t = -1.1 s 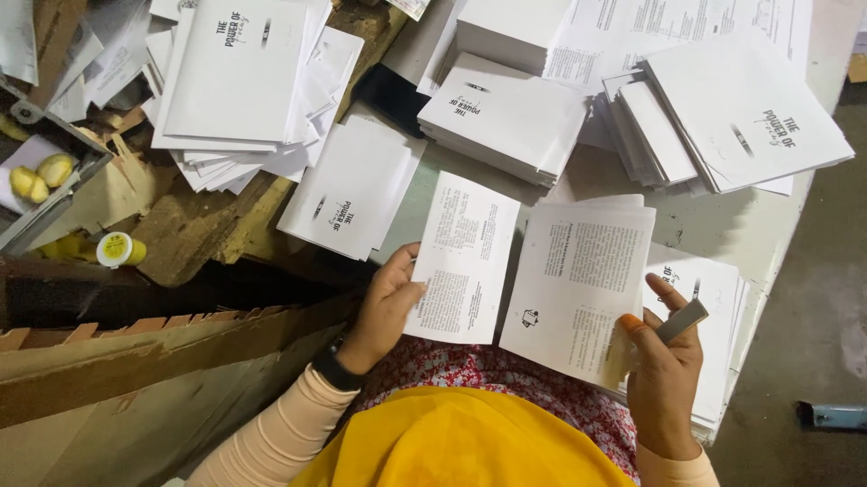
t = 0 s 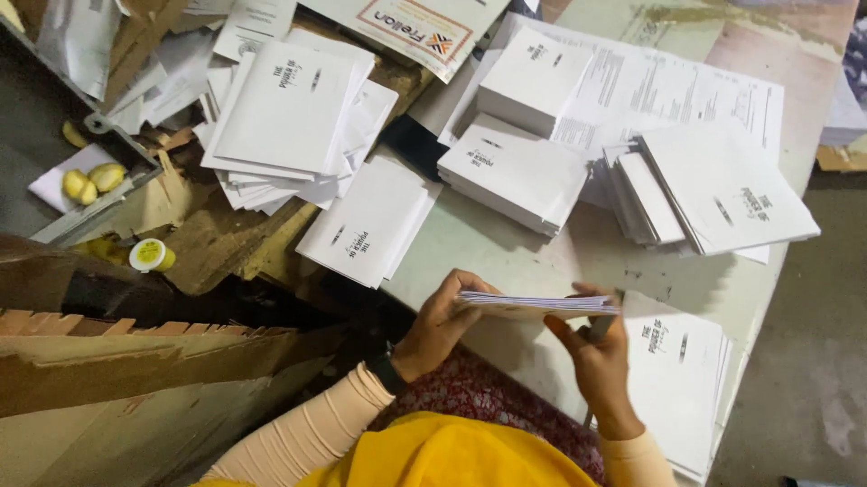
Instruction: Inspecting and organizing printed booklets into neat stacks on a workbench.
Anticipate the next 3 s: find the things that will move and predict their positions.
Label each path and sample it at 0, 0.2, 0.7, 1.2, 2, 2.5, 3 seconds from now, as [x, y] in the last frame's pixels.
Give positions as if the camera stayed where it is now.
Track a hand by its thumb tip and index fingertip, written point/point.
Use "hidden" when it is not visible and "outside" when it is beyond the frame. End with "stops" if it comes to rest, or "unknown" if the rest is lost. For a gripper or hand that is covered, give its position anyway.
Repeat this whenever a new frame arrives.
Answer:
white printed booklet: [536, 307] [531, 299] [527, 285] [485, 198] [527, 163] [532, 169] [532, 169]
flat grey folding tool: [600, 326] [580, 327] [567, 317] [566, 257] [610, 189] [602, 207] [729, 440]
left hand: [481, 309]/[487, 294] [500, 304]/[481, 285] [486, 287]/[482, 265] [465, 219]/[459, 217] [499, 184]/[484, 187] [595, 329]/[558, 347] [575, 476]/[538, 455]
right hand: [549, 320]/[573, 291] [532, 314]/[542, 308] [519, 314]/[541, 293] [517, 256]/[533, 257] [565, 197]/[581, 187] [580, 218]/[594, 200] [717, 421]/[710, 405]

